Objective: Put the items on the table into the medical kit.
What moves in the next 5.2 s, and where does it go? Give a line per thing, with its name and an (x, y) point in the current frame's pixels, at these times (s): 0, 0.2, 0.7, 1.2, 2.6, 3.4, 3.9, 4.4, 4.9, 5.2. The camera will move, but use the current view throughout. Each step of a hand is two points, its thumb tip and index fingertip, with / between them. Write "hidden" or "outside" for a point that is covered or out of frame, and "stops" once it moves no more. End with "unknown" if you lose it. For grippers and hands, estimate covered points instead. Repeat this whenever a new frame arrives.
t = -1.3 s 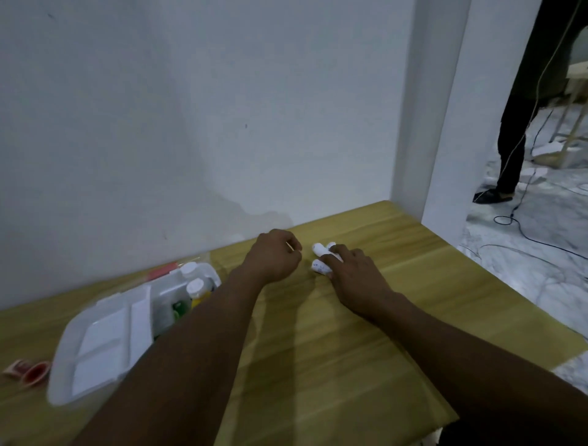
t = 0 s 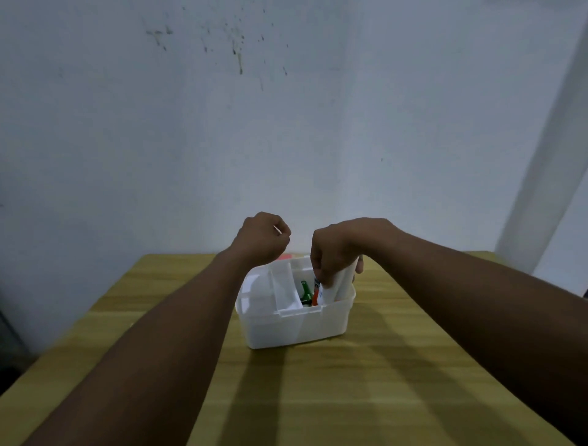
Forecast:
bunch of white bandage rolls: (338, 281) (336, 285) (338, 289) (335, 294) stops
white gauze roll: hidden (138, 327) (138, 327) (138, 327) (158, 333) (194, 288) (206, 288) (213, 279) (259, 286) (266, 298)
pair of red tape rolls: hidden hidden hidden hidden hidden (234, 252) (242, 272) (244, 279) (248, 278) (250, 277)
left hand: (283, 234)/(289, 234) (290, 236)/(296, 236) (284, 244)/(290, 244) (277, 251)/(285, 252) (166, 343)/(162, 339) (205, 297)/(197, 286) (217, 296)/(208, 285) (222, 289)/(214, 279) (265, 294)/(261, 276) (266, 304)/(264, 286)
right hand: (323, 282)/(324, 274) (319, 291)/(320, 272) (319, 292)/(317, 274) (317, 295)/(323, 280) (194, 306)/(182, 295) (242, 267)/(235, 251) (238, 284)/(244, 267) (253, 273)/(259, 261) (271, 253)/(271, 253) (285, 251)/(286, 252)

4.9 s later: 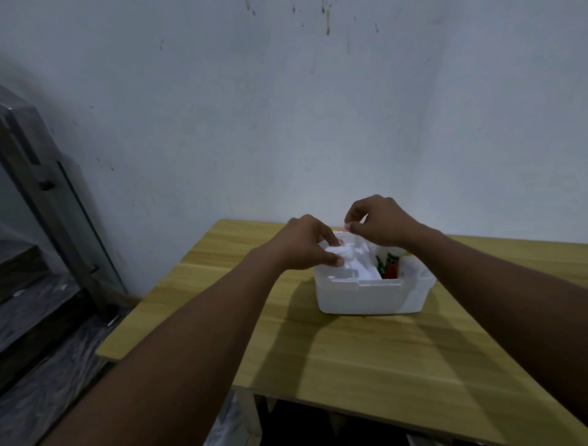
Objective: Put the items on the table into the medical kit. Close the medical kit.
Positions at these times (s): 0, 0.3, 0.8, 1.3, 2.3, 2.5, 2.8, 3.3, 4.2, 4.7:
white gauze roll: (338, 254) (344, 266) (342, 271) (337, 269) (337, 269) (337, 269) (337, 269) hidden hidden hidden
white medical kit with clear lid: (371, 280) (371, 280) (371, 280) (371, 280) (371, 277) (373, 275) (373, 275) (372, 275) (379, 257) (411, 221)
left hand: (344, 262)/(338, 244) (344, 272)/(340, 255) (345, 264)/(342, 246) (333, 236)/(330, 239) (305, 203)/(312, 212) (299, 199)/(311, 212) (313, 225)/(311, 238) (347, 242)/(316, 240) (352, 230)/(335, 229) (394, 198)/(376, 200)
right hand: (348, 224)/(347, 224) (364, 223)/(364, 224) (365, 225)/(366, 225) (376, 218)/(377, 220) (409, 211)/(402, 209) (424, 204)/(411, 205) (425, 221)/(418, 225) (391, 284)/(401, 224) (424, 233)/(422, 237) (451, 200)/(450, 204)

